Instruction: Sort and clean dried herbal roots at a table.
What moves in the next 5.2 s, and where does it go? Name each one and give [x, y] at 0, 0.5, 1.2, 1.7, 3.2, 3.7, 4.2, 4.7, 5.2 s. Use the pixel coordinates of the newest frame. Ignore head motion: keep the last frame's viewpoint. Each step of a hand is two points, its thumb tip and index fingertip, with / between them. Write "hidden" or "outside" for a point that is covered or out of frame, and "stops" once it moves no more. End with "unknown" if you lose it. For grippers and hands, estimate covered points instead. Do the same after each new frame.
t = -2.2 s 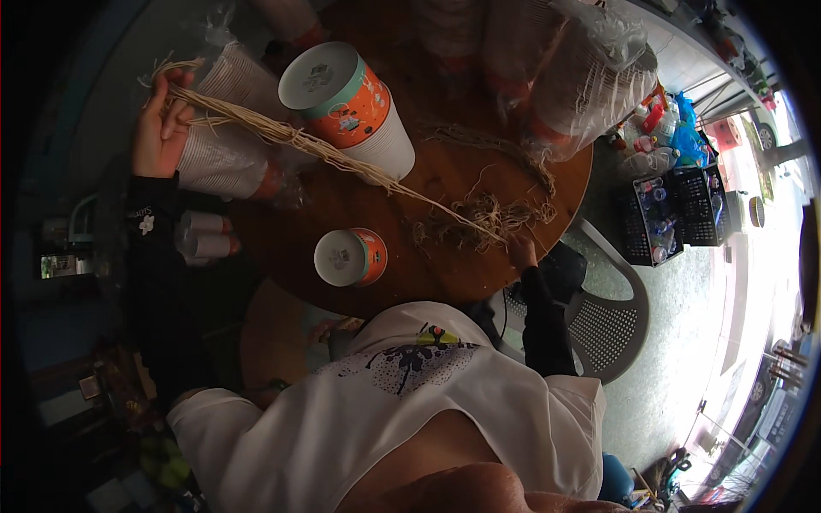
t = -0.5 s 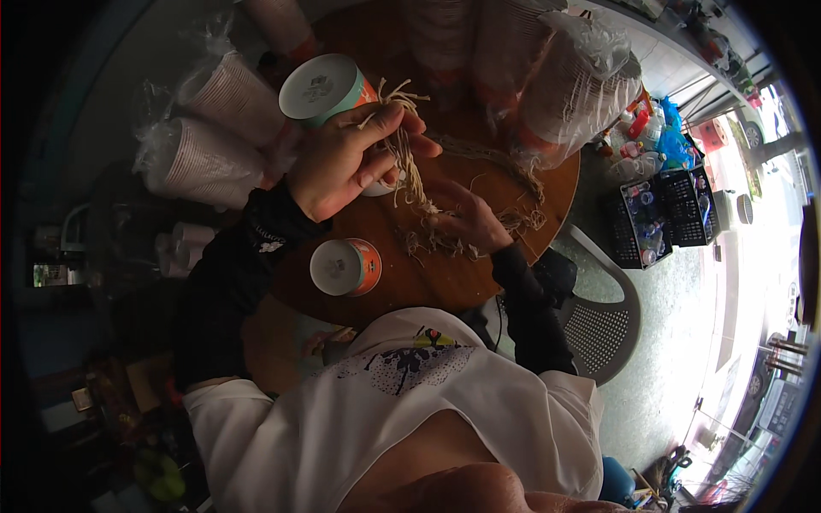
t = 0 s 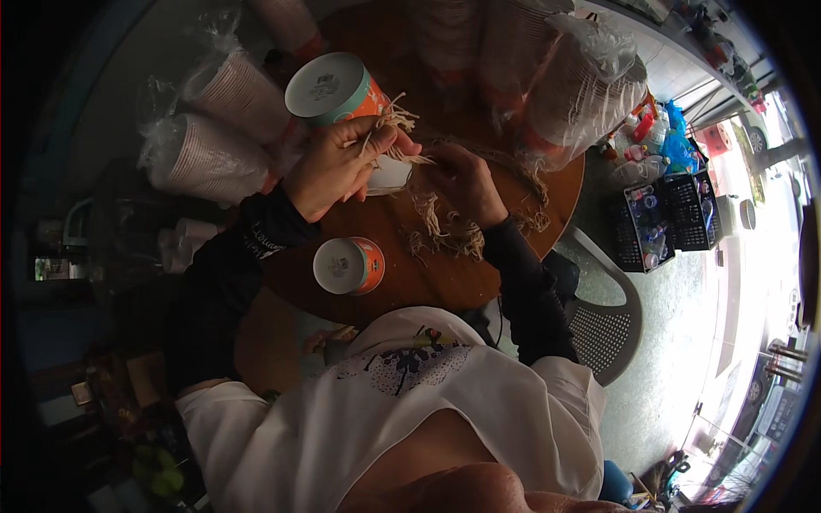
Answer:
bundle of long pale roots: [395, 144] [364, 142] [359, 147] [319, 108] [441, 216] [428, 212] [429, 242] [404, 216] [392, 232]
left hand: [393, 126]/[409, 144] [332, 98]/[352, 116] [314, 90]/[339, 107] [257, 54]/[289, 67] [439, 195]/[442, 164] [409, 222]/[417, 215] [422, 238]/[428, 239] [407, 220]/[411, 225] [392, 225]/[399, 225]
right hand: [430, 168]/[429, 156] [437, 189]/[431, 185] [436, 200]/[435, 207] [474, 251]/[475, 246] [449, 194]/[449, 195] [462, 198]/[464, 193] [423, 197]/[420, 192] [432, 223]/[432, 212] [419, 229]/[420, 218]

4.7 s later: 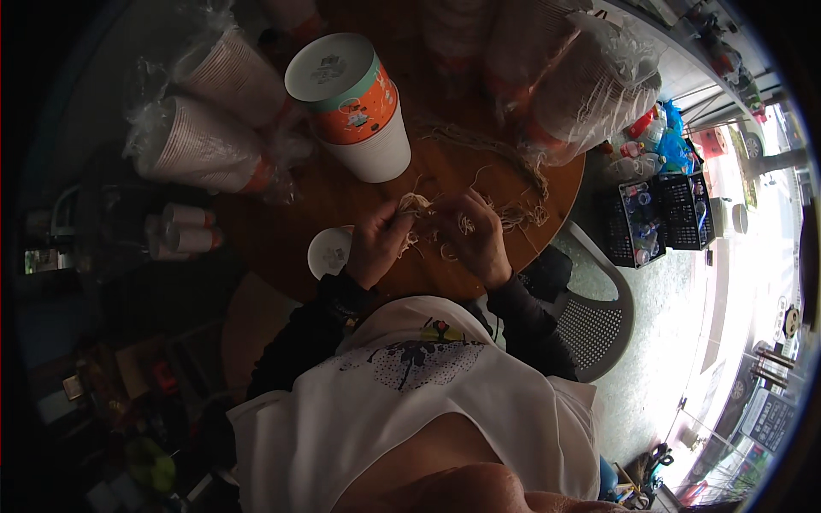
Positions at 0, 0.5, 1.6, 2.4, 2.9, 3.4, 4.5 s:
bundle of long pale roots: [412, 212] [399, 229] [398, 234] [406, 237] [401, 232] [397, 230] [394, 233]
left hand: [415, 216]/[419, 221] [399, 222]/[406, 221] [397, 240]/[399, 232] [403, 250]/[410, 240] [390, 244]/[399, 226] [388, 237]/[394, 226] [401, 236]/[392, 241]
right hand: [441, 221]/[442, 209] [428, 226]/[429, 214] [432, 248]/[434, 242] [427, 248]/[428, 240] [426, 249]/[431, 235] [429, 244]/[432, 232] [420, 252]/[422, 235]

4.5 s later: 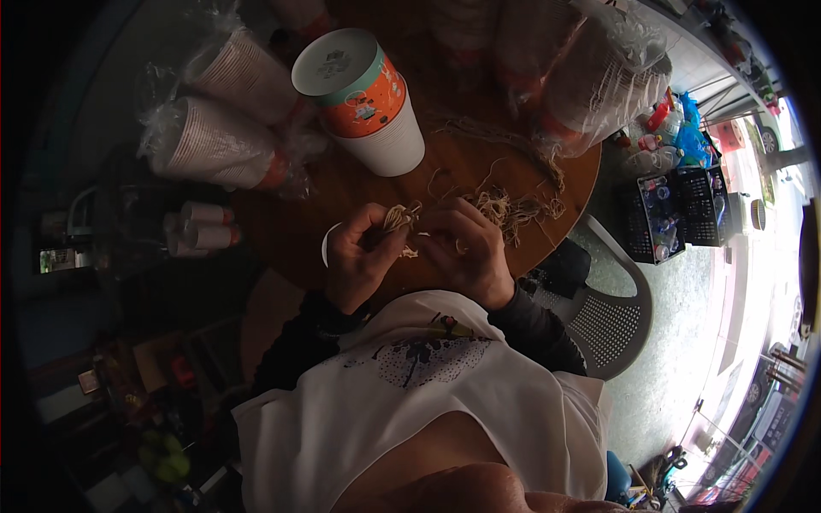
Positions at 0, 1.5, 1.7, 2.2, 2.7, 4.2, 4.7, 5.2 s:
bundle of long pale roots: [399, 222] [392, 217] [395, 235] [388, 237] [416, 239] [407, 239] [407, 235] [406, 232]
left hand: [406, 225]/[397, 231] [392, 215]/[388, 217] [382, 209]/[382, 206] [402, 227]/[399, 219] [402, 235]/[408, 225] [402, 224]/[400, 217] stops
right hand: [425, 242]/[426, 224] [416, 225]/[420, 213] [421, 223]/[424, 218] [422, 232]/[423, 223] stops

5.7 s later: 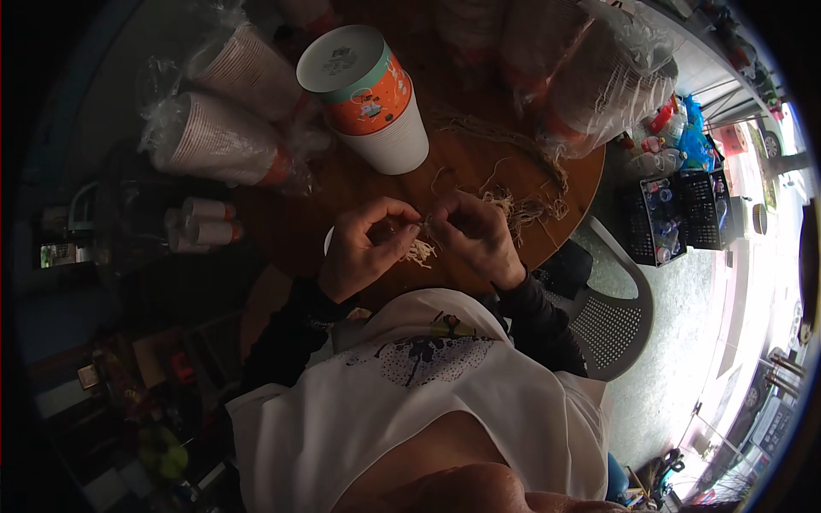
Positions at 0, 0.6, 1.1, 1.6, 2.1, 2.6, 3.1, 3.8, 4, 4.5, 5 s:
bundle of long pale roots: [417, 249] [422, 240] [421, 237] [405, 244] [403, 236] [408, 241] [413, 231] [416, 229] [416, 227] [406, 228] [414, 216]
left hand: [411, 230]/[415, 218] [410, 237]/[403, 230] [409, 239]/[406, 231] [393, 212]/[407, 198] [408, 220]/[408, 185] [397, 202]/[402, 186] [403, 191]/[416, 185] [385, 175]/[407, 185] [372, 171]/[401, 180] [362, 175]/[389, 196] [362, 176]/[408, 168]
right hand: [439, 226]/[440, 221] [450, 223]/[451, 215] [447, 218]/[449, 208] [458, 204]/[459, 195] [425, 226]/[421, 203] [444, 211]/[441, 204] [451, 205]/[449, 201] [455, 203]/[455, 196] [466, 197]/[454, 189] [482, 240]/[457, 210] [432, 227]/[436, 208]

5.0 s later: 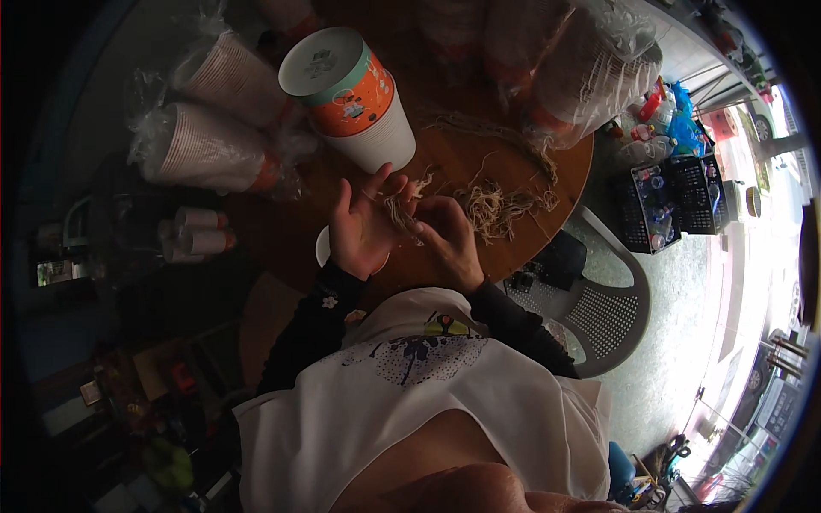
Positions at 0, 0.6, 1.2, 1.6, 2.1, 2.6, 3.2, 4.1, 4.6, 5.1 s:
bundle of long pale roots: [403, 214] [417, 201] [412, 231] [390, 265] [402, 268] [419, 231] [396, 210] [406, 214] [443, 177] [397, 218]
left hand: [349, 176]/[394, 166] [377, 209]/[381, 200] [380, 178]/[403, 175] [355, 234]/[371, 237] [382, 243]/[401, 249] [415, 223]/[424, 221] [406, 224]/[409, 225] [391, 196]/[404, 197] [438, 172]/[444, 173] [373, 190]/[389, 197]
right hand: [420, 225]/[424, 205] [472, 156]/[455, 171] [428, 254]/[433, 258] [463, 215]/[462, 218] [422, 186]/[432, 185] [441, 185]/[445, 186] [398, 215]/[402, 211] [443, 155]/[443, 152] [421, 145]/[418, 140] [463, 213]/[455, 200]

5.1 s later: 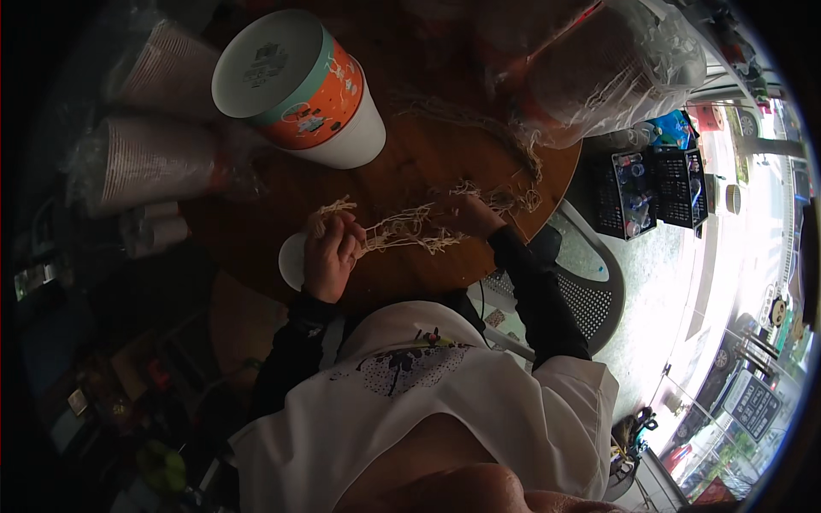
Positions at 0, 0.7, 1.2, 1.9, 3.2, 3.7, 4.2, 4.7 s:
bundle of long pale roots: [366, 237] [354, 247] [359, 264] [311, 260] [310, 289] [383, 270] [350, 287] [346, 281]
left hand: [337, 214]/[356, 220] [320, 221]/[343, 222] [321, 220]/[346, 223] [254, 227]/[270, 224] [269, 264]/[286, 259] [379, 270]/[384, 283] [323, 252]/[334, 267] [316, 255]/[324, 272]
right hand: [439, 222]/[430, 206] [428, 235]/[426, 213] [410, 236]/[397, 224] [424, 236]/[419, 236] [408, 266]/[412, 262] [415, 251]/[416, 249] [405, 280]/[402, 278] [392, 261]/[390, 257]

